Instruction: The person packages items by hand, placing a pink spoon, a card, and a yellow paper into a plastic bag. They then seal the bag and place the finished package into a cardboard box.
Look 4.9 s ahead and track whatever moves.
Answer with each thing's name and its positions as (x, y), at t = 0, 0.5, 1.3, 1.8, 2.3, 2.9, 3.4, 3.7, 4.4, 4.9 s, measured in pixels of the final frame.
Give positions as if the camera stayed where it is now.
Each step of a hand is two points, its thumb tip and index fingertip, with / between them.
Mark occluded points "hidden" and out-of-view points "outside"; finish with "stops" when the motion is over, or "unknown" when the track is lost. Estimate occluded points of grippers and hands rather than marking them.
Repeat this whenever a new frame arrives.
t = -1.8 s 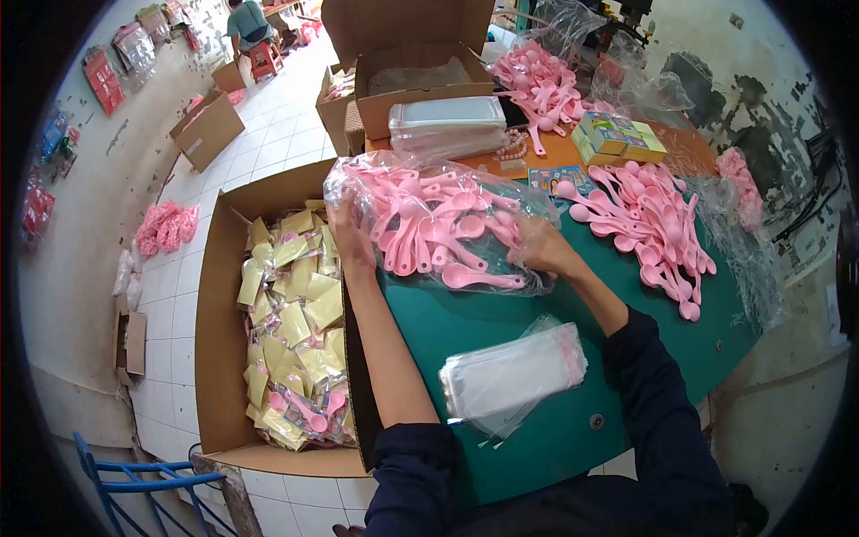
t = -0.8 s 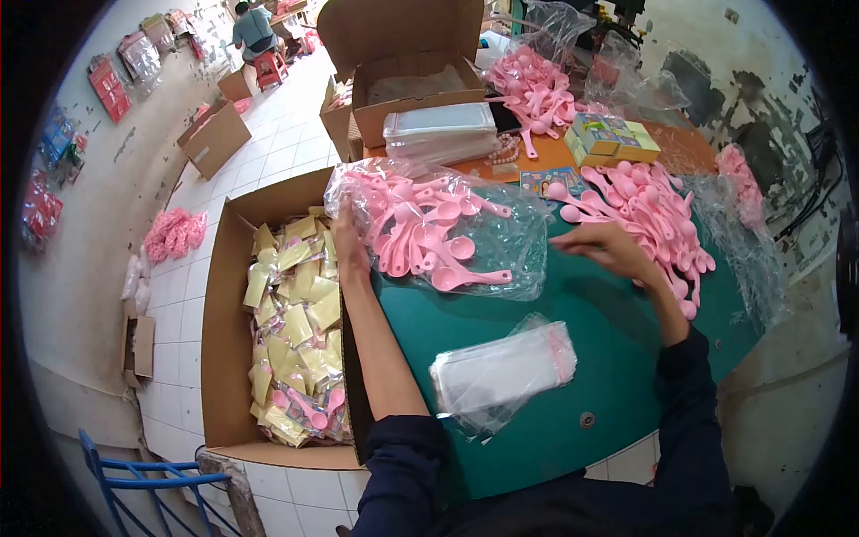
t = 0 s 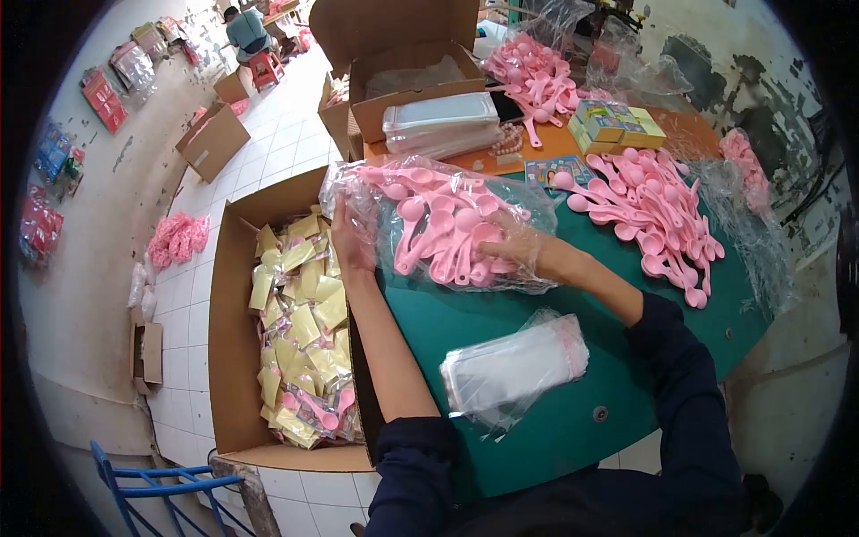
bunch of pink spoons: (481, 250) (590, 251) (697, 168) (682, 166) hidden hidden hidden hidden hidden hidden
bunch of pink spoons: hidden hidden hidden hidden hidden (493, 243) (540, 217) (621, 217) hidden hidden
right hand: (505, 266)/(478, 256) (592, 256)/(596, 248) (700, 163)/(699, 158) (685, 163)/(685, 156) (622, 184)/(616, 170) (518, 264)/(499, 245) (553, 243)/(552, 224) (628, 230)/(624, 225) (499, 247)/(481, 206) (480, 234)/(464, 210)

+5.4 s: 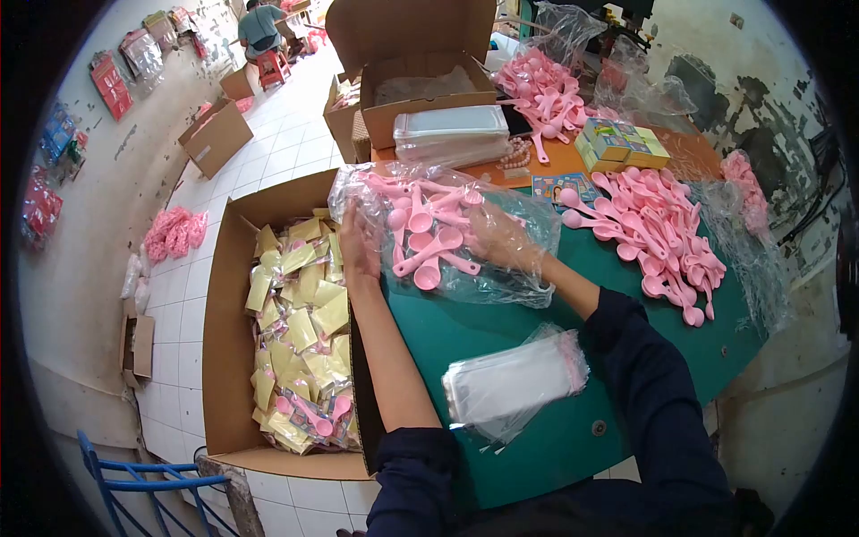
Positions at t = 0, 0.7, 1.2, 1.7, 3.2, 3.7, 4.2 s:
bunch of pink spoons: (462, 215) (599, 240) hidden hidden hidden hidden hidden
bunch of pink spoons: hidden hidden hidden (441, 199) (484, 251) (672, 217) hidden
left hand: (348, 201)/(357, 194) (348, 203)/(357, 195) (343, 212)/(360, 197) (352, 198)/(362, 192) (354, 198)/(361, 195) (355, 201)/(362, 194) (363, 196)/(376, 178)
right hand: (466, 239)/(460, 214) (616, 266)/(620, 258) (677, 196)/(687, 177) (464, 223)/(445, 201) (491, 264)/(487, 233) (676, 227)/(672, 210) (567, 265)/(548, 252)

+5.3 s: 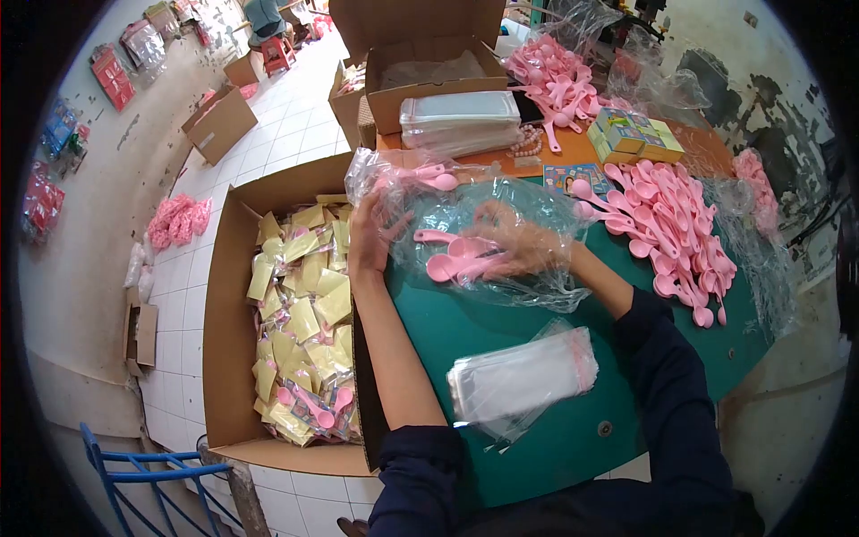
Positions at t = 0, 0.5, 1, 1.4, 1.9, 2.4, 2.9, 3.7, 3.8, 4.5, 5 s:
large clear plastic bag: (470, 231) (469, 233) (472, 234) (506, 240) (509, 243) (486, 258) (487, 259) (497, 265) (497, 262) (485, 270) (425, 223)
bunch of pink spoons: (459, 255) (453, 257) (482, 267) (692, 222) hidden hidden hidden hidden hidden hidden hidden
bunch of pink spoons: (416, 176) (416, 176) (416, 176) (416, 176) (416, 176) (452, 223) (451, 240) (622, 274) (686, 257) hidden hidden
pink plastic spoon: hidden hidden hidden hidden hidden (460, 271) (460, 271) (460, 271) (460, 271) (438, 284) (562, 139)
left hand: (375, 191)/(384, 180) (375, 191)/(384, 180) (344, 195)/(367, 183) (365, 189)/(367, 182) (387, 193)/(392, 183) (349, 207)/(362, 203) (348, 205)/(361, 201) (365, 206)/(374, 191) (372, 205)/(378, 191) (346, 213)/(368, 192) (326, 244)/(306, 235)
right hand: (487, 283)/(465, 238) (486, 269)/(476, 243) (517, 284)/(503, 258) (704, 241)/(696, 222) (550, 259)/(525, 230) (482, 252)/(468, 213) (477, 255)/(461, 215) (632, 296)/(627, 274) (681, 284)/(678, 262) (472, 286)/(443, 268) (586, 139)/(577, 145)

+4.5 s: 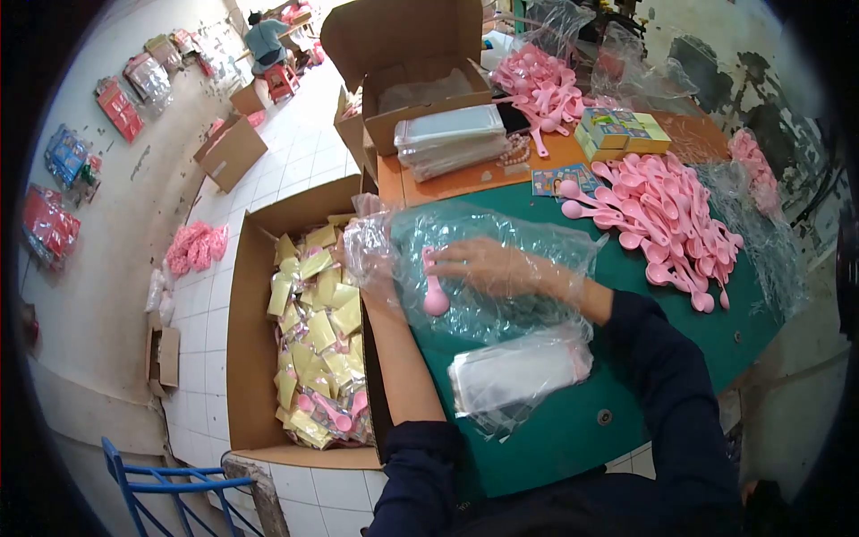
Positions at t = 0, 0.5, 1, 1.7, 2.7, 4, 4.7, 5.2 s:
large clear plastic bag: (470, 268) (418, 232) (494, 192) (784, 129) hidden hidden hidden hidden
pink plastic spoon: (434, 286) (543, 146) (562, 124) stops
pink plastic spoon: hidden hidden hidden hidden hidden (604, 276) (588, 200) (548, 190)
small clear plastic bag: hidden hidden hidden hidden hidden (542, 362) (536, 281) (509, 250)
small stack of picture cards: (561, 180) (561, 180) (561, 180) (561, 180) (591, 181) (574, 180) stops
left hand: (351, 229)/(370, 209) (337, 259)/(319, 252) (449, 178)/(440, 150) (519, 295)/(518, 266) (591, 201)/(583, 151) (562, 345)/(558, 333) (540, 271)/(533, 262) (515, 229)/(507, 206)
right hand: (467, 287)/(438, 272) (560, 140)/(554, 148) (494, 234)/(482, 180) (606, 205)/(604, 187) (608, 178)/(606, 176) (623, 288)/(605, 260) (603, 151)/(601, 141) (573, 151)/(575, 134)

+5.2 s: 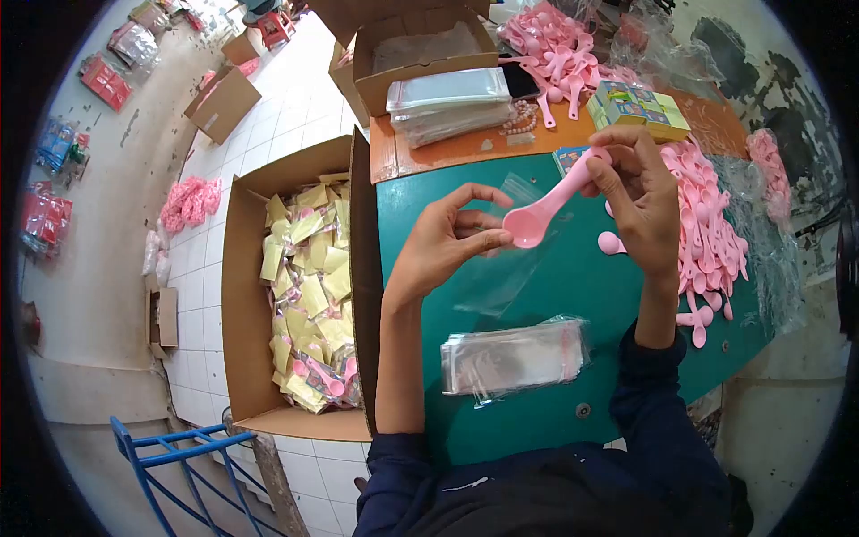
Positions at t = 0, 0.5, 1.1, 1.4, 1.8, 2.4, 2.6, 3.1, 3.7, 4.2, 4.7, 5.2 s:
pink plastic spoon: (553, 201) (482, 250) (457, 256) (457, 256) (457, 257) (477, 270) (480, 264) (495, 234) hidden hidden (497, 272) (497, 274)
small clear plastic bag: (503, 255) (491, 231) (474, 222) (470, 230) (471, 233) (485, 252) (488, 244) (505, 226) (483, 246) (483, 245) (484, 256) (481, 256)
picture card with yellow back: (573, 161) (573, 161) (579, 151) (528, 182) (534, 171) (497, 238) (492, 236) (492, 217) (479, 226) (480, 229) (480, 237) (478, 244)
left hand: (512, 236)/(505, 204) (487, 202)/(511, 212) (462, 199)/(485, 206) (469, 204)/(489, 214) (471, 208)/(488, 217) (495, 231)/(489, 190) (470, 253)/(466, 196) (441, 244)/(435, 218) (469, 293)/(458, 260) (461, 285)/(456, 262) (469, 288)/(464, 267) (470, 299)/(462, 260)
right hand: (588, 161)/(594, 140) (537, 181)/(537, 166) (594, 148)/(597, 138) (559, 173)/(554, 164) (560, 172)/(559, 166) (518, 238)/(521, 229) (528, 226)/(533, 220) (525, 229)/(521, 216) (490, 276)/(480, 255) (482, 307)/(483, 295) (684, 211)/(682, 206) (486, 328)/(484, 312)

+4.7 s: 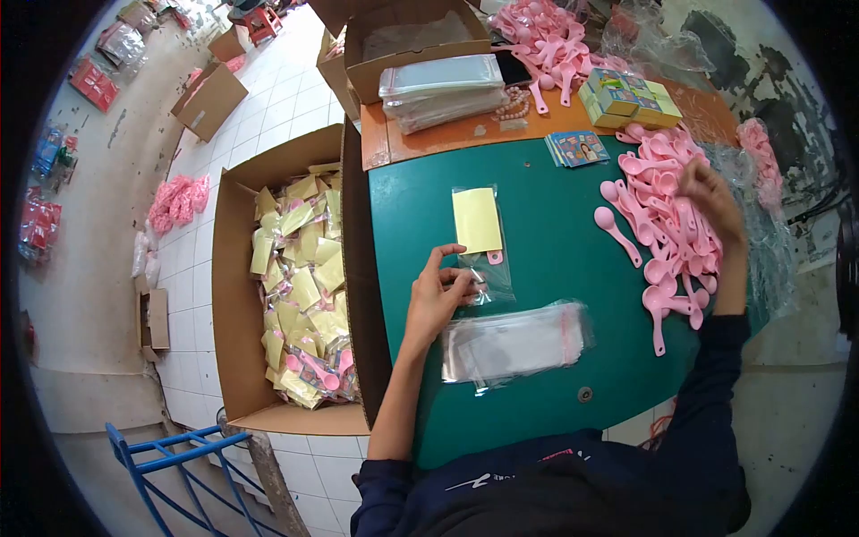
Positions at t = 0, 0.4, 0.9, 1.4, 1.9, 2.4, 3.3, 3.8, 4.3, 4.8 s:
pink plastic spoon: (494, 255) (495, 257) (496, 259) (494, 260) (500, 252) (498, 252) (479, 239) (439, 225) stops
small clear plastic bag: (481, 239) (478, 238) (478, 241) (479, 244) (482, 229) (475, 226) (463, 208) (450, 196) stops
picture card with yellow back: (476, 220) (475, 226) (475, 227) (475, 227) (479, 222) (473, 222) (462, 204) (451, 192) stops
pink plastic spoon: (617, 234) (617, 234) (617, 234) (617, 234) (617, 234) (617, 234) (617, 234) (607, 242) (579, 283) (547, 275)
small clear plastic bag: hidden hidden hidden hidden hidden hidden hidden (520, 333) (515, 313) (524, 300)
left hand: (466, 272)/(460, 251) (468, 283)/(458, 244) (465, 281)/(459, 245) (469, 275)/(480, 272) (464, 276)/(473, 259) (474, 267)/(473, 269) (457, 243)/(448, 219) (540, 316)/(533, 306) (528, 302)/(521, 287) (530, 280)/(531, 249)
right hand: (679, 193)/(677, 188) (486, 312)/(483, 295) (482, 312)/(479, 299) (757, 187)/(759, 180) (511, 267)/(509, 253) (511, 253)/(512, 252) (551, 237)/(553, 209) (638, 266)/(628, 247) (614, 279)/(605, 270) (570, 259)/(568, 246)

